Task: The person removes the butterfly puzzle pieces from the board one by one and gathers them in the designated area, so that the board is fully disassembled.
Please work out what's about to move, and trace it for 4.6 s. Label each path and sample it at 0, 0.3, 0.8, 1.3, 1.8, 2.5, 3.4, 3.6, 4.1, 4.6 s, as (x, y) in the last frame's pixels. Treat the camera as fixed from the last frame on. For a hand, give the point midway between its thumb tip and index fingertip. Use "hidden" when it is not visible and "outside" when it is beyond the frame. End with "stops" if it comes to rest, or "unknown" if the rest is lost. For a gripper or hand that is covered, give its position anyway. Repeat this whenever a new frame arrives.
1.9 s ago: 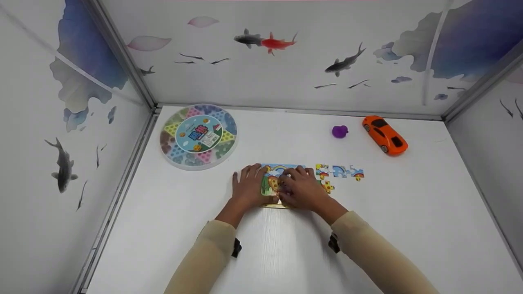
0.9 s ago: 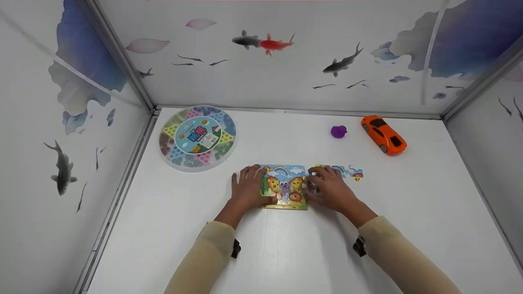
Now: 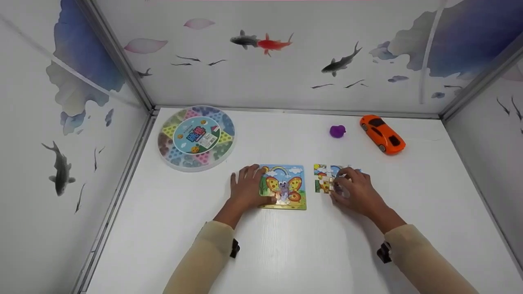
right hand: (334, 190) (338, 191) (338, 193) (338, 193) (338, 193) (316, 188) (292, 187) stops

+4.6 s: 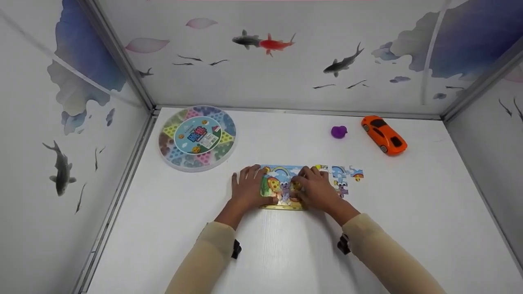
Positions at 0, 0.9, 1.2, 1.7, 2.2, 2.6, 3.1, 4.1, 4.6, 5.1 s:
yellow wing edge puzzle piece: (297, 185) (296, 186) (296, 185) (303, 185) (327, 184) (345, 190) (360, 194) stops
right hand: (295, 188) (296, 187) (294, 187) (306, 186) (328, 188) (347, 191) (360, 195) (359, 194) (333, 186) (292, 188)

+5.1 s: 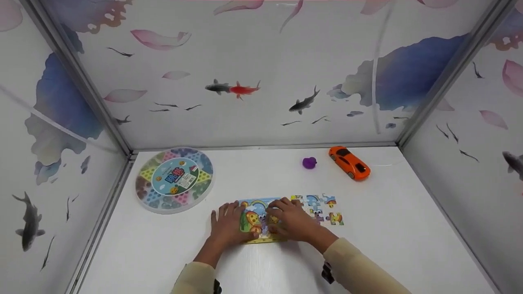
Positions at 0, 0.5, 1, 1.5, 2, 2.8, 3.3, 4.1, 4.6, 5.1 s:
green corner puzzle piece: hidden (248, 235) (248, 234) (248, 234) (248, 234) (248, 235) (247, 233) (263, 230) (291, 230) (297, 233)
right hand: (270, 220) (253, 229) (251, 232) (250, 238) (248, 232) (248, 235) (249, 237) (267, 230) (294, 234) (301, 241)

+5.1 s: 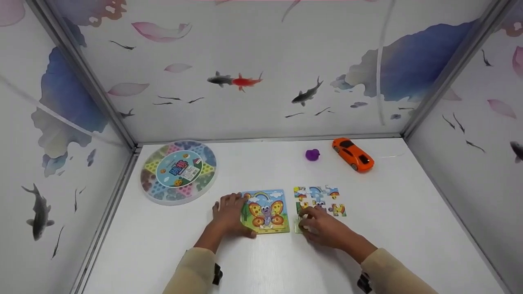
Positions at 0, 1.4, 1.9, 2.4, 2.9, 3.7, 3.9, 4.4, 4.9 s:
right hand: (303, 232) (273, 219) (266, 222) stops

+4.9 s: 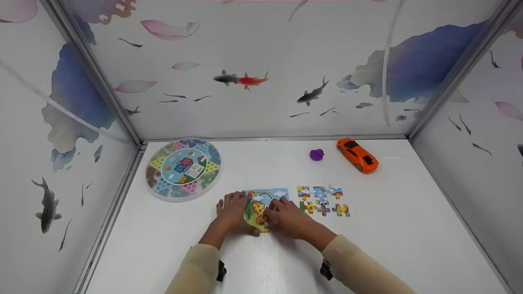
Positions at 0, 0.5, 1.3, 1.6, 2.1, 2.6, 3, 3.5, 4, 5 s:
butterfly lower body puzzle piece: (266, 220) (289, 219) (323, 225) stops
right hand: (270, 221) (295, 221) (328, 228) (327, 229) (325, 228) (321, 226) (300, 219) (282, 220) stops

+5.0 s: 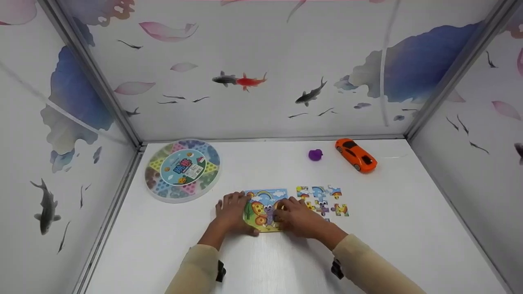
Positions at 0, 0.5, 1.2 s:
orange wing corner puzzle piece: (280, 219) (315, 215) (345, 224)
right hand: (280, 221) (312, 218) (343, 226)

